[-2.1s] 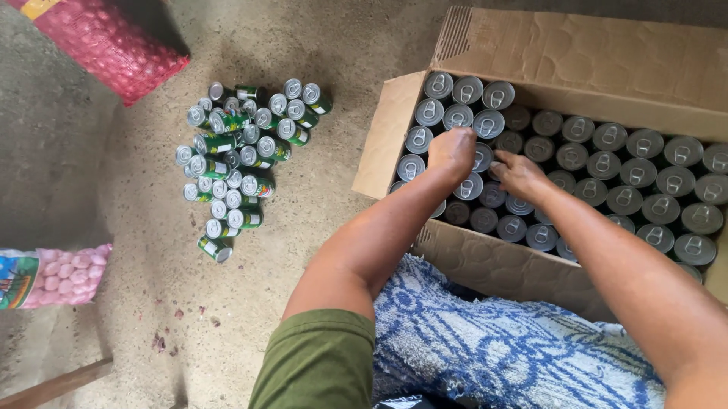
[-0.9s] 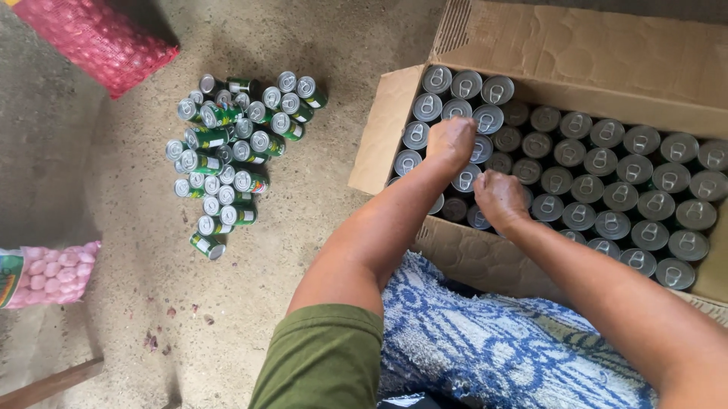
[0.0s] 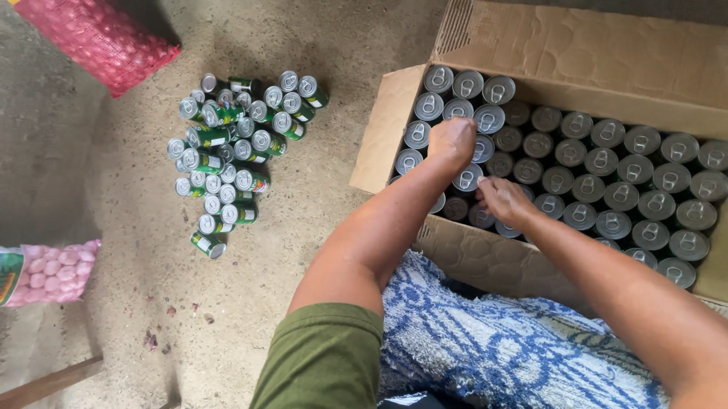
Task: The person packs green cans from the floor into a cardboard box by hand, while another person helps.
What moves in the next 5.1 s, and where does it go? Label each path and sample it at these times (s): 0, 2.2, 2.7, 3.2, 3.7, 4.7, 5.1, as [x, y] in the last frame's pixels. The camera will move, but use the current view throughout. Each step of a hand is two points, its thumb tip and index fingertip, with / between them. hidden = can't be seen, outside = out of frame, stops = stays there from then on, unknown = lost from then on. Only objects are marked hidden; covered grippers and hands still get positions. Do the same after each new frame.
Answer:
green can with silver pull-tab lid: [251, 181] [217, 208] [229, 200] [241, 196] [466, 233] [588, 240] [594, 204]
left hand: [465, 133]/[468, 135] [256, 201]/[247, 199] [249, 196]/[247, 192] [256, 188]/[254, 177] [480, 188]/[475, 173] [574, 156]/[576, 151] [562, 158]/[554, 159]

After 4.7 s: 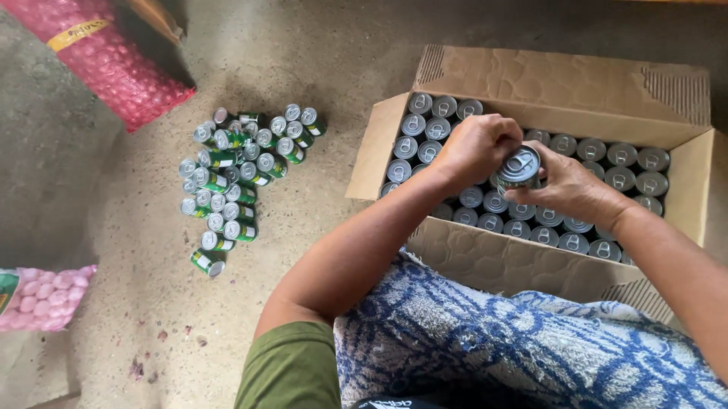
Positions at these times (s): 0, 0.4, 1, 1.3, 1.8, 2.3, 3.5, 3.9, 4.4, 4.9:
green can with silver pull-tab lid: [518, 170] [525, 155] [502, 172] [498, 175] [485, 208] [466, 210] [445, 212] stops
left hand: [514, 141]/[516, 139] [510, 153]/[506, 157] [482, 153]/[487, 156] [483, 155]/[490, 152] [481, 196]/[483, 197] [466, 200]/[467, 202] [434, 200]/[437, 194] [431, 205]/[433, 197] [430, 215]/[429, 196] [437, 204]/[438, 193]
right hand: [507, 197]/[512, 158] [501, 175]/[543, 135] [499, 199]/[510, 154] [495, 200]/[506, 160] [500, 206]/[507, 219] [483, 213]/[487, 215] [459, 214]/[466, 218] stops

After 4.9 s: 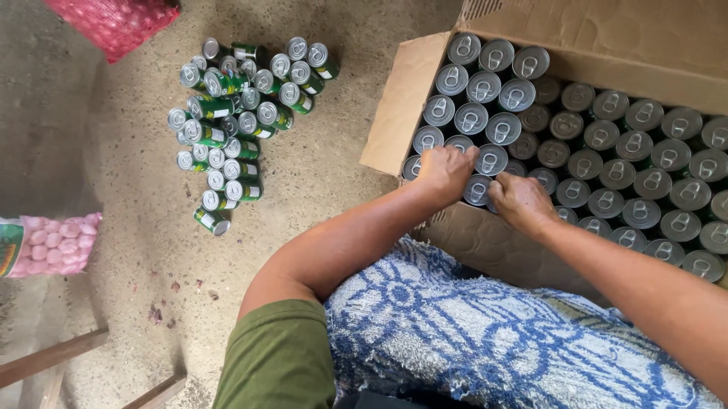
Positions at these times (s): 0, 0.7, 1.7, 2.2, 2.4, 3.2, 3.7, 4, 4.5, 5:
left hand: [462, 171]/[466, 157] [468, 173]/[473, 143] [470, 192]/[498, 158] [471, 190]/[499, 146] [472, 194]/[498, 149] [477, 197]/[500, 146] [489, 171]/[497, 140] [490, 172]/[498, 140] [488, 172]/[497, 137] [486, 176]/[494, 136]
right hand: [491, 181]/[499, 188] [512, 181]/[505, 188] [504, 191]/[496, 175] [514, 174]/[510, 144] [512, 174]/[511, 148] [521, 161]/[511, 137] [533, 142]/[535, 111] [536, 133]/[537, 99] [511, 146]/[514, 144] [511, 142]/[516, 140]

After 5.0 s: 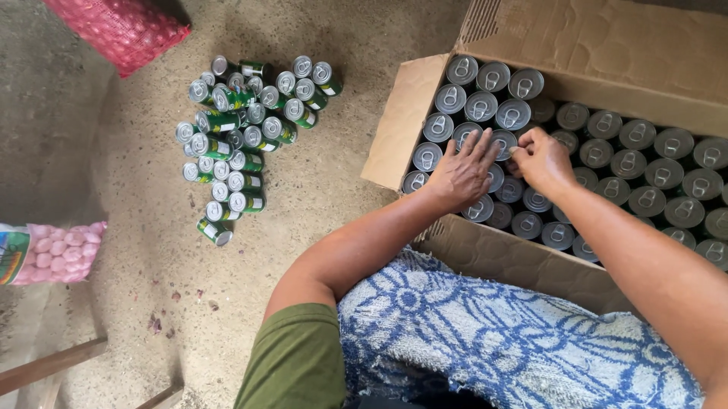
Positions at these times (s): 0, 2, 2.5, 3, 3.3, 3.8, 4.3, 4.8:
green can with silver pull-tab lid: [210, 145] [191, 155] [194, 155] [202, 160] [229, 154] [468, 145] [599, 89] [604, 95]
left hand: [488, 182]/[496, 143] [221, 146]/[188, 155] [219, 147]/[190, 157] [221, 151]/[196, 161] [252, 150]/[227, 152] [466, 154]/[468, 104] [591, 89]/[586, 83] [579, 78]/[576, 83]

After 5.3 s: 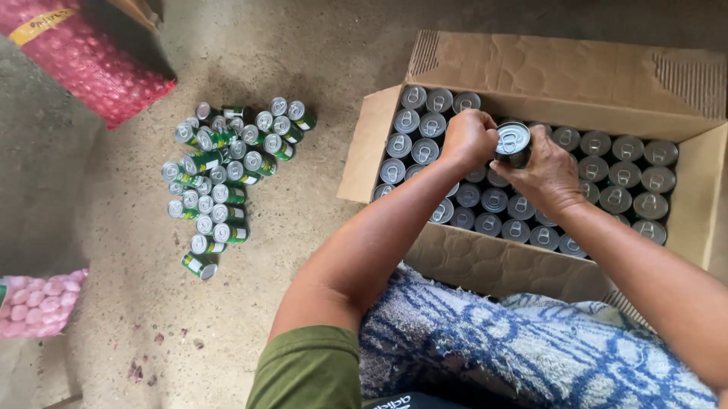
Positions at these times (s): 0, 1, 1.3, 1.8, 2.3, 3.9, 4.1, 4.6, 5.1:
green can with silver pull-tab lid: [513, 144] [494, 122] [497, 117] [496, 117] [470, 117] stops
left hand: [491, 132]/[494, 129] [471, 123]/[481, 112] [476, 141]/[485, 121] [473, 143]/[482, 120] [472, 144]/[482, 120] [457, 119]/[460, 106] [407, 99]/[405, 89] [245, 230]/[226, 235] [237, 220]/[205, 230]
right hand: [493, 166]/[528, 136] [492, 148]/[503, 111] [493, 144]/[504, 108] [496, 142]/[509, 119] [507, 130]/[504, 136] unknown

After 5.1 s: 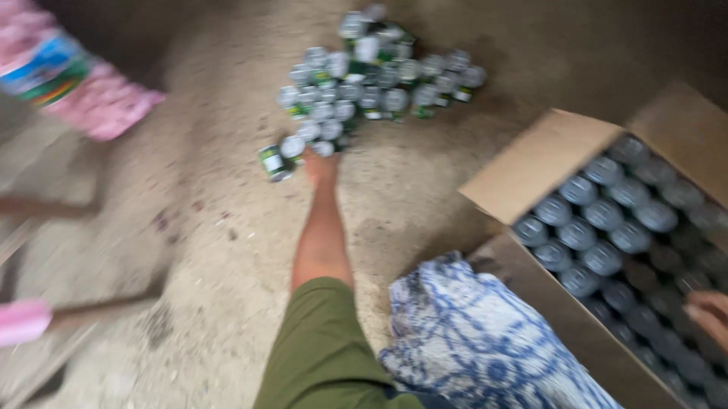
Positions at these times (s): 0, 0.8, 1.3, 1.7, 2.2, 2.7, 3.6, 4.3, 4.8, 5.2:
green can with silver pull-tab lid: [325, 150] [384, 170] [705, 275] outside outside outside outside [696, 245] [675, 239] [674, 239]
left hand: [339, 152]/[304, 144] [383, 170]/[370, 159] [687, 297]/outside outside outside outside [727, 236]/[717, 249] [683, 232]/[675, 225] [658, 226]/[661, 224] [657, 231]/[657, 227]
right hand: [683, 308]/[690, 304] [686, 320]/[684, 305] [654, 309]/[684, 256] outside outside outside [725, 272]/outside [714, 256]/[702, 264] [686, 248]/[677, 256] [685, 247]/[675, 259]

